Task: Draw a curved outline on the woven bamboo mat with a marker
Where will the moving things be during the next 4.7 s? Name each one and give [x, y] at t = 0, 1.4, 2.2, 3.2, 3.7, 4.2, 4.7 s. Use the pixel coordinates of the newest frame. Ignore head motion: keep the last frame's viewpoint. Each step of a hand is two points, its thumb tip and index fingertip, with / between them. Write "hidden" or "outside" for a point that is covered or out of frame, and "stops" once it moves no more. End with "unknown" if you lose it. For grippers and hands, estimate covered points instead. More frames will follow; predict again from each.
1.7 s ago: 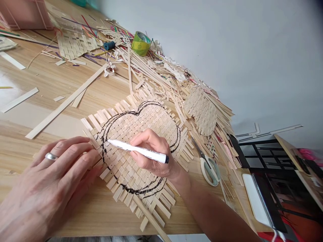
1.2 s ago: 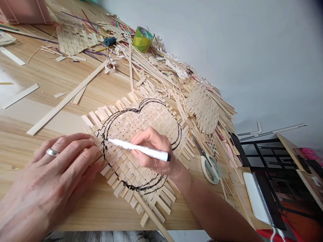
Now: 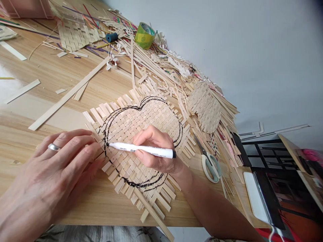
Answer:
white marker with black end: [142, 149] [144, 151] [146, 152] [148, 153] [149, 153] stops
right hand: [133, 153]/[137, 150] [136, 158]/[140, 149] [136, 156]/[141, 152] [140, 158]/[143, 152] [141, 159]/[144, 154] stops

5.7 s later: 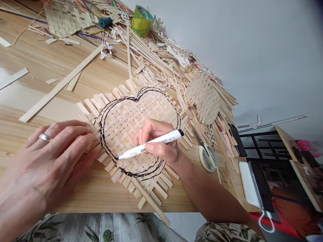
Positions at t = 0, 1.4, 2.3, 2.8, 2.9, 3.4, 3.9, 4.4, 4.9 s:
white marker with black end: [150, 146] [153, 147] [154, 148] [155, 149] [155, 149] [156, 150] [158, 148] [164, 145] [191, 96]
left hand: [87, 155]/[99, 147] [91, 156]/[98, 143] [89, 157]/[99, 143] [89, 157]/[98, 144] [89, 157]/[99, 145] [88, 156]/[98, 144] [87, 157]/[98, 144] [89, 155]/[97, 146] [67, 137]/[71, 124]
right hand: [142, 148]/[145, 147] [145, 150]/[147, 149] [145, 151]/[149, 150] [147, 152]/[149, 151] [146, 152]/[149, 151] [147, 153]/[152, 154] [149, 149]/[156, 151] [158, 142]/[163, 145] [185, 94]/[172, 85]

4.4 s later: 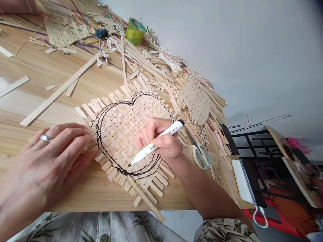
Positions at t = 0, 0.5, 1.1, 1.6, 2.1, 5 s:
white marker with black end: [156, 143] [177, 100] [167, 105] [171, 106] [164, 108] [168, 103]
woven bamboo mat with black outline: [134, 135] [131, 138] [129, 136] [116, 122] [120, 134] [118, 140]
left hand: [87, 155]/[95, 147] [66, 138]/[70, 127] [67, 191]/[83, 176] [39, 129]/[49, 113] [48, 201]/[54, 186] unknown
right hand: [149, 141]/[155, 144] [170, 98]/[161, 91] [160, 106]/[155, 99] [165, 104]/[163, 100] [157, 108]/[155, 104] [164, 105]/[160, 97]

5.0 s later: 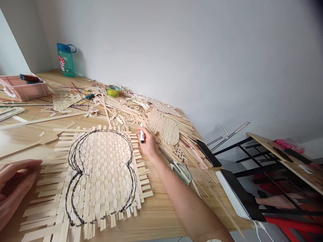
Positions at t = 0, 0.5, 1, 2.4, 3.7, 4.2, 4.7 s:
white marker with black end: [142, 134] [143, 136] [143, 135] [145, 136] [129, 136] [107, 135] [102, 144]
right hand: [140, 135]/[135, 130] [139, 134]/[136, 131] [138, 133]/[137, 131] [140, 131]/[136, 132] [129, 135]/[128, 137] [108, 135]/[107, 135] [101, 149]/[101, 144]

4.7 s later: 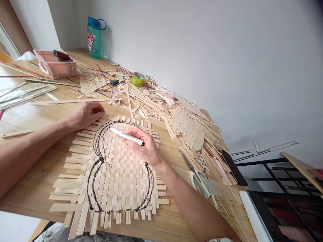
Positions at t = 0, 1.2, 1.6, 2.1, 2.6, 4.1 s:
white marker with black end: [127, 136] [122, 145] [123, 147] [124, 145] [134, 135] [169, 137]
right hand: [126, 142]/[125, 135] [122, 150]/[120, 146] [122, 151]/[121, 147] [123, 148]/[123, 144] [134, 136]/[132, 133] [164, 142]/[165, 135]

